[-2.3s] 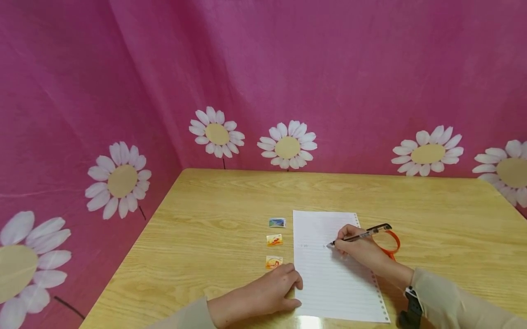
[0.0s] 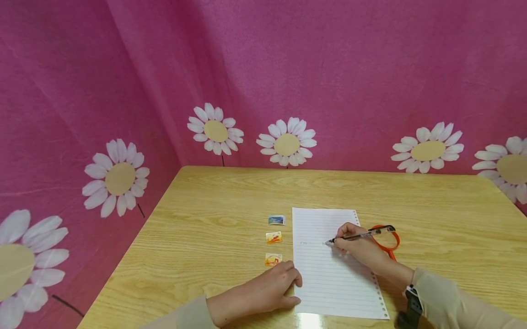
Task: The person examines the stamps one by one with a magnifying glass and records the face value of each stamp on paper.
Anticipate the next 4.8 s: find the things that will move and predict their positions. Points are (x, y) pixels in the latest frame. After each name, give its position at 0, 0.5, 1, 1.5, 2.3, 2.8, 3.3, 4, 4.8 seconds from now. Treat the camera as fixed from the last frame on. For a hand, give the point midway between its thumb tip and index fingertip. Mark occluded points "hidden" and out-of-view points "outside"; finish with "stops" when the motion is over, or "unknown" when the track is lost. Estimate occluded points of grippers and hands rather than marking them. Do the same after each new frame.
black ballpoint pen: (361, 235) (363, 235) (367, 239) (374, 241) (394, 244) (413, 245) (431, 246) (457, 247) (465, 242)
right hand: (335, 237) (335, 236) (337, 237) (343, 238) (361, 240) (375, 237) (388, 236) (411, 234) (421, 226)

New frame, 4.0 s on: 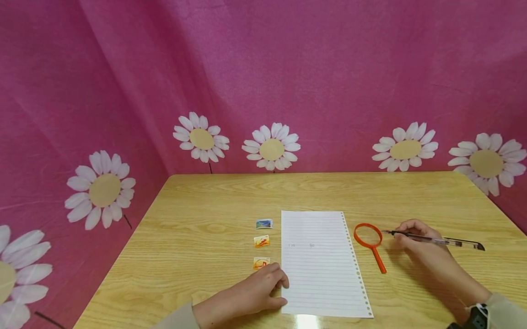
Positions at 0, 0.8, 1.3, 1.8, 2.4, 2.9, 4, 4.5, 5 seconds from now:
black ballpoint pen: (433, 239) (441, 234) (439, 236) (435, 242) (433, 250) (410, 256) stops
left hand: (289, 290) (289, 290) (289, 290) (289, 290) (289, 290) (289, 290) (275, 252) (261, 228) (259, 221)
right hand: (392, 230) (400, 222) (400, 224) (411, 218) (408, 221) (390, 228) (388, 236) (382, 248) (379, 254)

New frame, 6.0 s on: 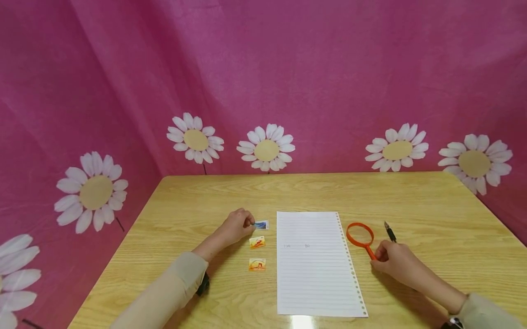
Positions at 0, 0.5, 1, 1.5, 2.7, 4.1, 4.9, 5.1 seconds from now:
orange magnifying glass: (366, 246) (367, 242) (359, 236) (349, 234) (325, 231) (301, 228) (288, 228) (286, 228)
right hand: (372, 257) (376, 253) (368, 245) (359, 242) (338, 236) (314, 231) (302, 229) (300, 229)

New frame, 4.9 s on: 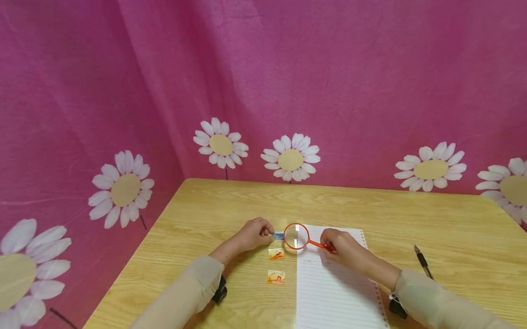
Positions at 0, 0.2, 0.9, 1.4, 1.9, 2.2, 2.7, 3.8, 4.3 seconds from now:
orange magnifying glass: (310, 241) (308, 241) (307, 240) (307, 240) (308, 241) (311, 240) (318, 241) (342, 244) (356, 246)
right hand: (325, 244) (323, 244) (321, 242) (321, 243) (322, 243) (325, 243) (332, 244) (354, 248) (367, 250)

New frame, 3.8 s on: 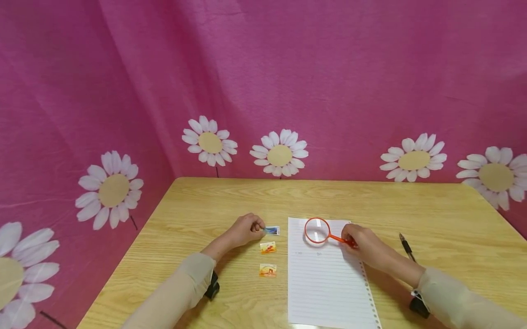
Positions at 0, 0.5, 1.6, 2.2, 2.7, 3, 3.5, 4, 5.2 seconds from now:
orange magnifying glass: (330, 236) (344, 237) (368, 239) (385, 242) (392, 244) (393, 246) (392, 248) (387, 254) (385, 254)
right hand: (342, 239) (354, 240) (380, 245) (396, 250) (402, 254) (402, 255) (401, 259) (392, 267) (394, 258)

